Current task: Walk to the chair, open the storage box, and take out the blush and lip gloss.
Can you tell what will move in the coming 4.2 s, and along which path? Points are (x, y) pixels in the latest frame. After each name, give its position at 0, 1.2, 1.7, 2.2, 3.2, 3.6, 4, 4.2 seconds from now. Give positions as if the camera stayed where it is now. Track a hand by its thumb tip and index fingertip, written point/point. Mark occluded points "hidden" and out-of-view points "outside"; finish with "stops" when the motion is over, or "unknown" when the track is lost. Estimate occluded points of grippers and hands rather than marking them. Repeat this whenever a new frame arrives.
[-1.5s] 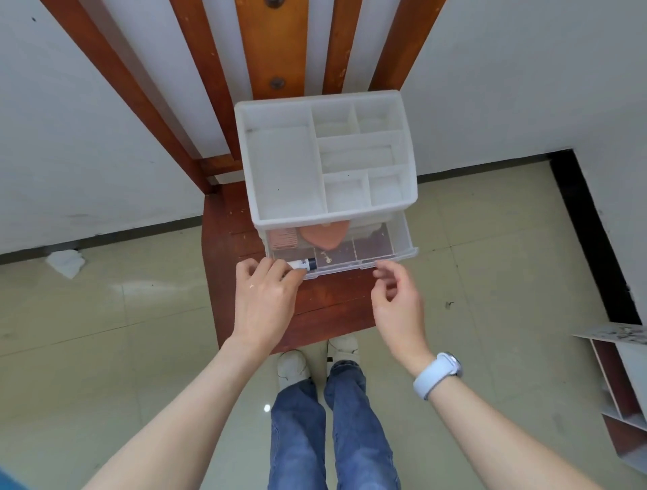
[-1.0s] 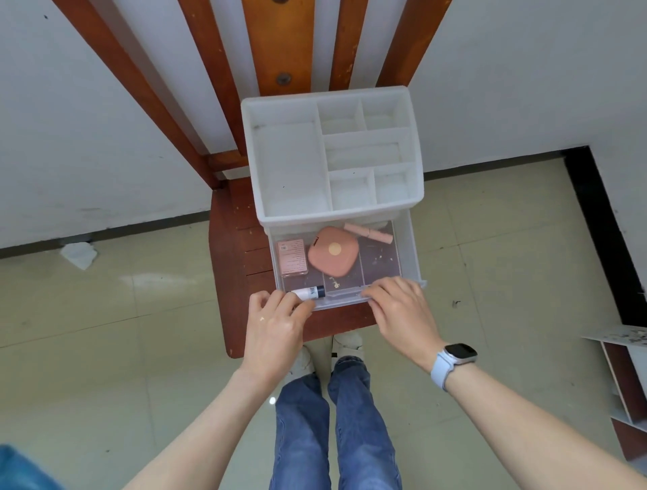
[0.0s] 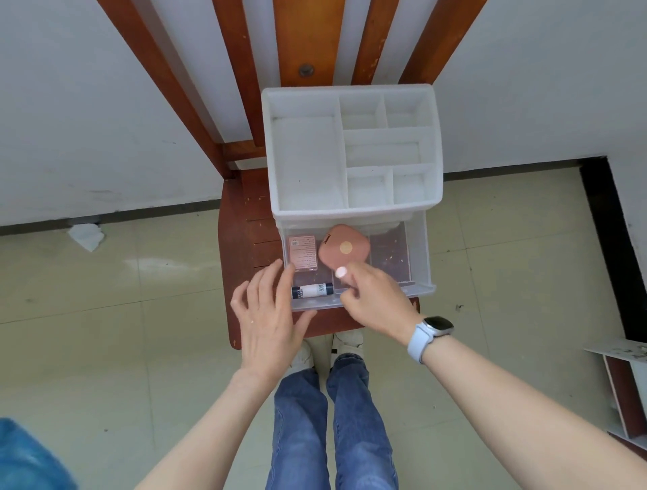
clear plastic drawer: (356, 263) (362, 267) (336, 274) (339, 278) stops
rounded pink cushion compact: (345, 249) hidden (384, 315) (387, 315) (327, 341) (299, 362) (285, 357) (281, 347)
pink lip gloss tube: (344, 274) (380, 305) (406, 326) (403, 319) (357, 339) (325, 320) (312, 327) (288, 324)
left hand: (310, 307)/(287, 266) (294, 272)/(294, 287) (279, 278)/(273, 282) (312, 319)/(314, 311) (316, 302)/(311, 299) (299, 316)/(305, 316) (289, 302)/(297, 311) (289, 304)/(294, 307)
right hand: (352, 284)/(351, 283) (377, 309)/(377, 291) (386, 329)/(407, 314) (379, 318)/(395, 312) (343, 335)/(338, 313) (329, 326)/(330, 316) (316, 330)/(321, 308) (309, 326)/(318, 304)

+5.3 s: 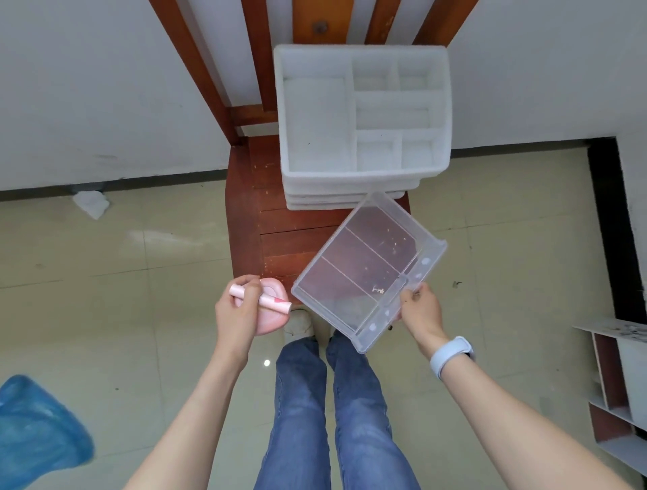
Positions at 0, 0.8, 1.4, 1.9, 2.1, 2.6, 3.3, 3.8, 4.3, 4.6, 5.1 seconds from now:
clear plastic drawer: (366, 271) (380, 270) (366, 218) (370, 225) (370, 222) (348, 203) (311, 173) (311, 173) (311, 173) (311, 173) hidden
rounded pink cushion compact: (270, 309) (275, 308) (266, 309) (260, 312) (263, 311) (262, 317) (363, 356) (359, 310) (443, 366) outside outside
pink lip gloss tube: (261, 298) (265, 299) (256, 301) (252, 302) (255, 301) (254, 308) (357, 356) (355, 309) (441, 358) outside outside
white cosmetic stick with black ends: hidden hidden (384, 324) (384, 324) (384, 324) (384, 324) (384, 324) (379, 322) (477, 393) outside hidden
left hand: (255, 282)/(263, 276) (259, 281)/(265, 274) (248, 282)/(256, 278) (246, 283)/(254, 280) (248, 283)/(255, 279) (248, 290)/(256, 286) (357, 346)/(361, 341) (360, 302)/(359, 297) (446, 349)/(446, 349) outside outside
right hand: (409, 295)/(405, 299) (433, 284)/(428, 299) (384, 238)/(377, 236) (384, 241)/(385, 240) (368, 246)/(368, 244) (365, 213)/(367, 201) (419, 376)/(413, 368) (385, 325)/(382, 317) (457, 381)/(464, 374) outside unknown

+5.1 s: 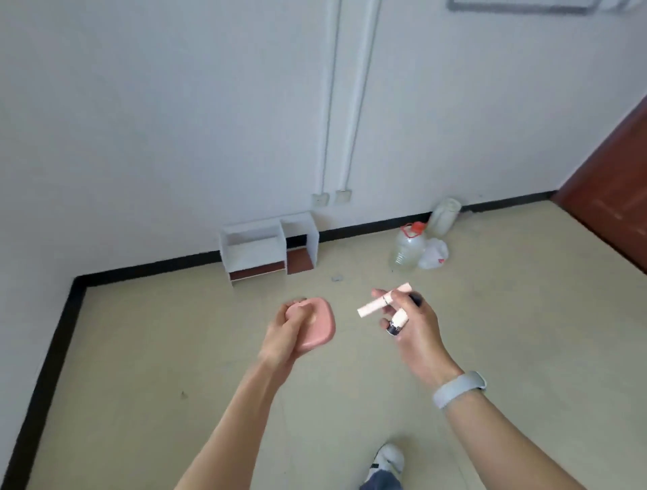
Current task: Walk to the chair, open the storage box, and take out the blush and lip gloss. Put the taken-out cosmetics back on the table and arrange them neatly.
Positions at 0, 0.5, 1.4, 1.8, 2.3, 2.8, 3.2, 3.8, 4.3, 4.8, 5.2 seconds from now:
rounded pink cushion compact: (313, 323) (547, 274) outside outside outside outside outside outside outside stops
pink lip gloss tube: (384, 300) (609, 296) outside outside outside outside outside outside outside outside outside
white cosmetic stick with black ends: (402, 315) (624, 303) outside outside outside outside outside outside outside outside outside
left hand: (313, 305)/(313, 300) (562, 264)/(542, 250) outside outside outside outside outside outside outside outside outside
right hand: (392, 293)/(397, 296) (600, 283)/(596, 281) outside outside outside outside outside outside outside outside outside

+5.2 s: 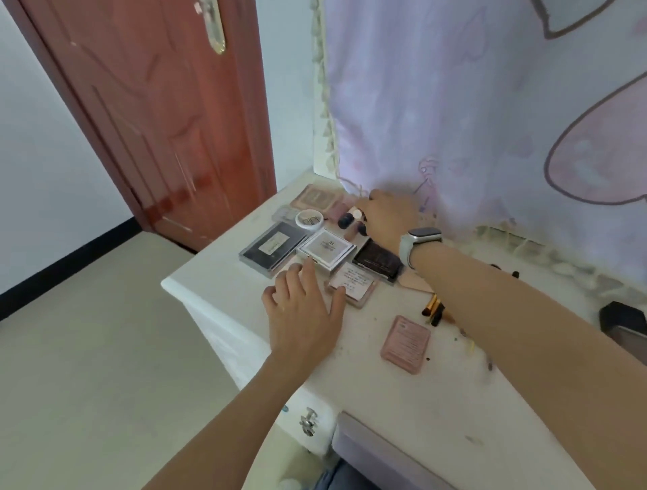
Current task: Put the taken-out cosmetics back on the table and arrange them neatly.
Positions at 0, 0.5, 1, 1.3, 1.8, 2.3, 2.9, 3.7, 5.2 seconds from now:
small pink rectangular blush case: (406, 343) (406, 343) (406, 343) (406, 343) (396, 363) (440, 362) (409, 303) (407, 288) (358, 326)
white cosmetic stick with black ends: (406, 215) (383, 194) (363, 214) stops
left hand: (338, 285)/(310, 266) (343, 288)/(311, 289) (342, 289)/(312, 288) (342, 289)/(312, 287) (331, 311)/(310, 283) (344, 333)/(343, 315) (396, 296)/(407, 283) (410, 272)/(402, 274) (368, 347)/(358, 303)
right hand: (369, 209)/(355, 199) (379, 176)/(376, 194) (368, 192)/(375, 198) (387, 206)/(377, 201) (396, 371)/(397, 350) (437, 362)/(447, 342) (406, 328)/(414, 302) (413, 295)/(398, 279) (399, 319)/(393, 321)

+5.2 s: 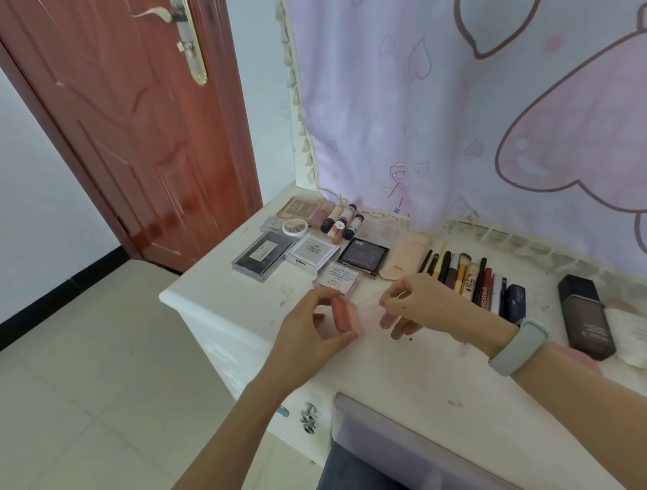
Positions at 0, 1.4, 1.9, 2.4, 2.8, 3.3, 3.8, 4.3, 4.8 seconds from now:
beige eyeshadow palette: (300, 209) (300, 209) (290, 210) (298, 200) (297, 174) (247, 155) (268, 170) (278, 178) (276, 172)
left hand: (357, 334)/(344, 294) (246, 225)/(245, 217) (235, 232)/(238, 233) (236, 230)/(238, 230) (242, 197)/(226, 185) (273, 153)/(265, 157) (261, 146)/(270, 160) (266, 150)/(286, 167) (269, 170)/(276, 175)
right hand: (382, 306)/(377, 308) (324, 202)/(312, 205) (281, 211)/(284, 195) (293, 186)/(298, 185) (295, 151)/(296, 147) (301, 154)/(287, 151) (279, 191)/(276, 184) (314, 155)/(301, 166) (326, 149)/(321, 168)

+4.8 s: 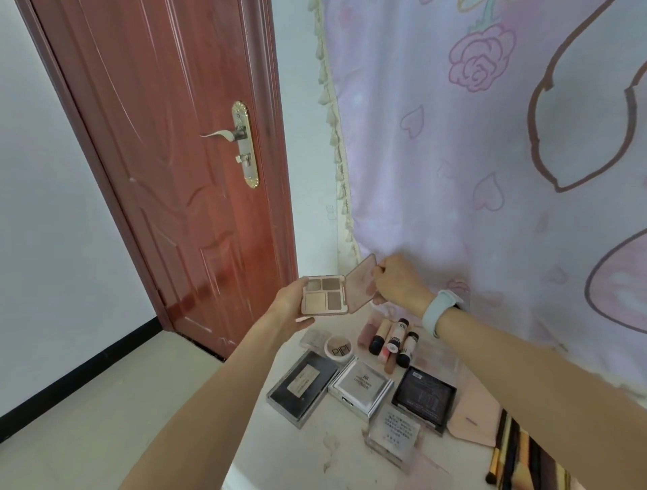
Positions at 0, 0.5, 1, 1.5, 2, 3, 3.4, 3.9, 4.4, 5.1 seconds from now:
beige eyeshadow palette: (326, 296) (340, 298) (326, 301) stops
small clear square eyeshadow case: (314, 339) (314, 339) (314, 339) (306, 334) (304, 298) (319, 315) (316, 321) (312, 322) (308, 312) (318, 322)
left hand: (314, 281)/(322, 287) (320, 277)/(319, 285) (291, 321)/(292, 310) (273, 349)/(278, 333) (265, 333)/(272, 327) (313, 303)/(317, 297) (312, 308)/(319, 310) (312, 309)/(317, 312) (301, 301)/(313, 309) (295, 334)/(298, 311)
right hand: (376, 263)/(371, 284) (375, 292)/(370, 298) (350, 289)/(355, 296) (305, 339)/(312, 333) (316, 296)/(314, 290) (325, 319)/(324, 315) (326, 323)/(318, 320) (315, 321)/(315, 320) (333, 307)/(328, 296) (340, 319)/(338, 307)

